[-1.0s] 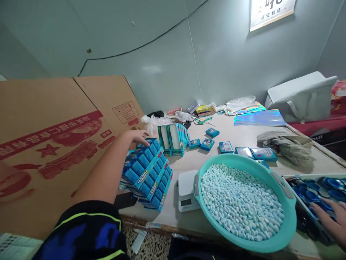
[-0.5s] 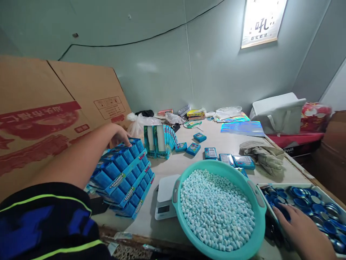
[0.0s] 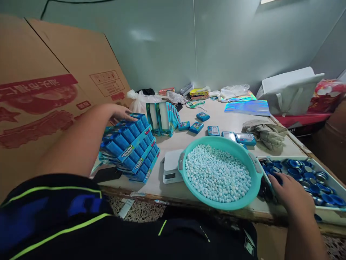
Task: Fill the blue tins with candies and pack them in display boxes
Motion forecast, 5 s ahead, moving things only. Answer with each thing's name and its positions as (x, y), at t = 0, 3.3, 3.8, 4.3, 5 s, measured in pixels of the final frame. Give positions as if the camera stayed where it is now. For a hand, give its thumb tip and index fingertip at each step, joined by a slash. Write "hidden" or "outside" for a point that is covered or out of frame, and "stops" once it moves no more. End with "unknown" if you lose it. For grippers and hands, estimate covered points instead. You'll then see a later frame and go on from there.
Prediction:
blue candy tin: (196, 128) (196, 128) (196, 128) (196, 128) (195, 120)
empty blue display box: hidden (90, 98) (111, 109) (131, 118) hidden
left hand: (144, 109)/(131, 107) (92, 116)/(83, 124) unknown

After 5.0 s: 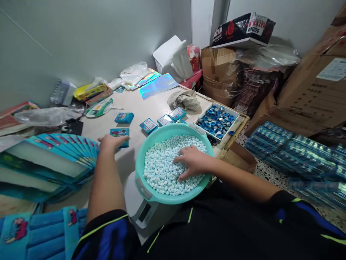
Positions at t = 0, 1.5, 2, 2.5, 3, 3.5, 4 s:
blue candy tin: (120, 135) (150, 147) (150, 147) (162, 150) stops
left hand: (130, 137)/(114, 137) (156, 149)/(143, 144) (160, 155)/(148, 148) (167, 157)/(160, 152) (172, 158)/(164, 150) (174, 160)/(165, 148) (170, 157)/(163, 148)
right hand: (178, 183)/(173, 164) (162, 146)/(165, 147) unknown

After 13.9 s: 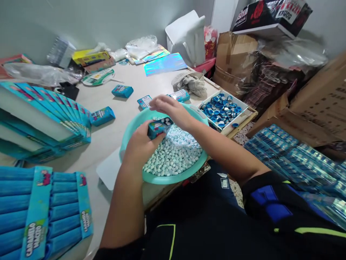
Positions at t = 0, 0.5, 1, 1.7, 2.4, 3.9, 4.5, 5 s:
blue candy tin: (159, 129) (147, 129) (144, 126) (139, 126) (152, 129) (152, 129) (148, 131) (148, 130)
left hand: (166, 132)/(158, 121) (157, 132)/(148, 124) (154, 129)/(141, 121) (148, 125)/(136, 120) (160, 134)/(151, 123) (159, 133)/(151, 124) (157, 131)/(148, 122) (156, 131)/(145, 124)
right hand: (151, 101)/(150, 107) (153, 113)/(157, 115) (157, 106)/(159, 113) (159, 157)/(160, 144) (152, 93)/(155, 99) (150, 108)/(152, 120) (146, 123)/(147, 115) (149, 116)/(158, 120)

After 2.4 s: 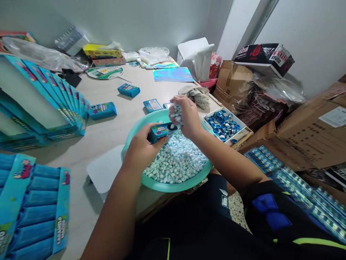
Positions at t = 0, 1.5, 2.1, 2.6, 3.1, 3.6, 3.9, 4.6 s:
blue candy tin: (162, 131) (162, 132) (158, 132) (158, 132) (143, 123) (95, 155) (103, 163) (103, 163)
left hand: (169, 138)/(160, 126) (168, 137)/(160, 126) (167, 135)/(158, 124) (165, 134)/(155, 126) (150, 127)/(134, 114) (106, 160)/(94, 150) (94, 149)/(78, 143) (70, 148)/(63, 143)
right hand: (173, 98)/(172, 104) (172, 111)/(168, 123) (159, 125)/(160, 117) (161, 119)/(169, 124) (152, 109)/(154, 116) (147, 149)/(148, 144) (152, 148)/(150, 146) (153, 142)/(150, 143)

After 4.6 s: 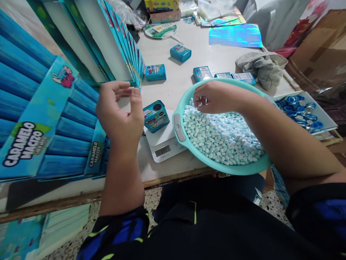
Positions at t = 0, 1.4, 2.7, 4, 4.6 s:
blue candy tin: (156, 116) (184, 58) (208, 91) (206, 91) (205, 91)
left hand: (135, 90)/(129, 85) (192, 61)/(170, 58) (213, 99)/(205, 90) (210, 96)/(201, 94) (209, 96)/(200, 92)
right hand: (200, 110)/(197, 110) (190, 131)/(187, 122) (230, 17)/(216, 46) (220, 35)/(216, 52) (220, 40)/(217, 51)

